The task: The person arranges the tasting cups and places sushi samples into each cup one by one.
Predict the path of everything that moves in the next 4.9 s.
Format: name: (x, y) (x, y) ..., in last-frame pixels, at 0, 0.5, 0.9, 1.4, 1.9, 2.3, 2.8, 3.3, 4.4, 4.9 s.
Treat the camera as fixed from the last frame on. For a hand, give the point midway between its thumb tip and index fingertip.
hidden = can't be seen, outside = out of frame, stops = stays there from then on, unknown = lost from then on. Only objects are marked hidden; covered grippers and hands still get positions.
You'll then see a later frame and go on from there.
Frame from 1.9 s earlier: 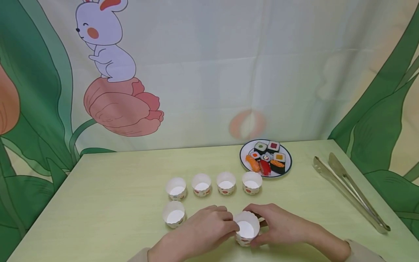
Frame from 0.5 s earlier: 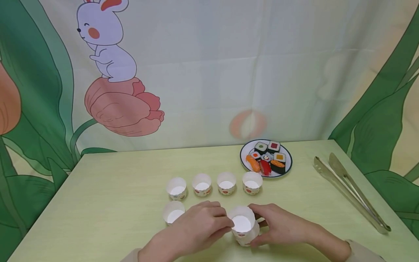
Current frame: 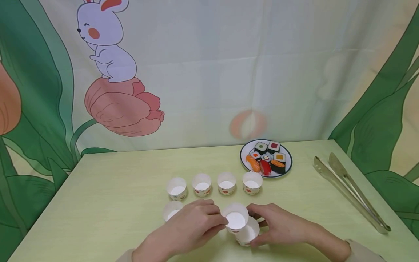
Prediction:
white paper cup with red print: (236, 218) (227, 213) (221, 210) (214, 209) (209, 211) (207, 210) stops
left hand: (218, 216) (212, 211) (207, 209) (202, 209) (196, 209) (193, 208) (191, 208) (192, 206) (202, 209) (205, 212)

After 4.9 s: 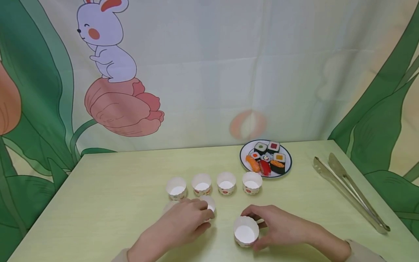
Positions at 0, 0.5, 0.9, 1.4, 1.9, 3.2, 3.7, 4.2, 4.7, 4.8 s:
left hand: (204, 213) (213, 216) (222, 218) (225, 221) (225, 226) (225, 226) (225, 226) (227, 225) stops

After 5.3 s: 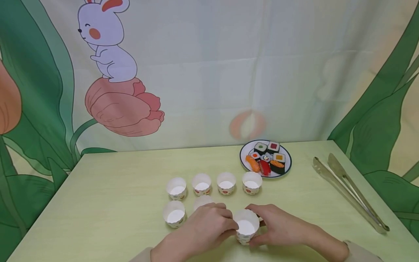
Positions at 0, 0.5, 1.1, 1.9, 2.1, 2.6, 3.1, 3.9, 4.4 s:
white paper cup with pale print: (245, 225) (247, 224) (246, 220) (239, 209) (237, 208) (234, 206) (232, 205) (231, 209) (232, 209)
left hand: (228, 220) (228, 220) (229, 217) (223, 208) (222, 206) (219, 205) stops

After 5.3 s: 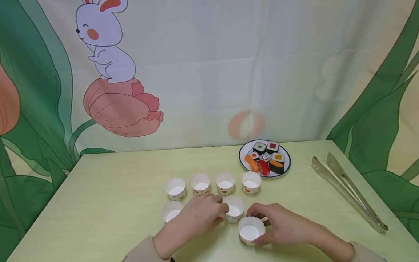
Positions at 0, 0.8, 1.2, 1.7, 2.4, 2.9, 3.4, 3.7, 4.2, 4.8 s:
white paper cup with colorful print: (251, 230) (255, 224) (258, 217) (260, 208) stops
left hand: (217, 207) (215, 206) (214, 205) (212, 203) (211, 198) (202, 190) (189, 183) (183, 179) (176, 178) (175, 179)
right hand: (240, 219) (243, 213) (246, 206) (248, 198) (247, 196) (247, 197) (251, 196) (256, 191) (262, 187) (265, 187)

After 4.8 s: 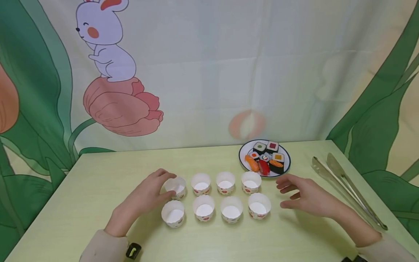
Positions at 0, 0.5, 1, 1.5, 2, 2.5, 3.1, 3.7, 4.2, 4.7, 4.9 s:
right hand: (265, 187) (269, 185) (273, 183) (276, 179) (288, 173) (301, 170) (315, 170) (324, 179) (327, 186) unknown

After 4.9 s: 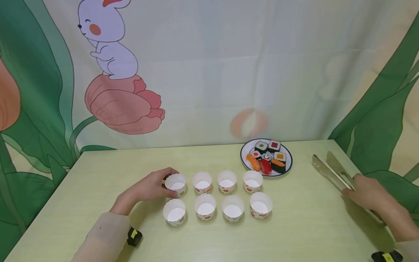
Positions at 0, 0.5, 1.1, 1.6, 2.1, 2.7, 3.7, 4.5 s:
metal tongs: (349, 186) (347, 179) (341, 171) (331, 171) (321, 172) (313, 174) (311, 173) (310, 171)
right hand: (330, 182) (329, 176) (320, 168) (313, 167) (305, 170) (299, 173) stops

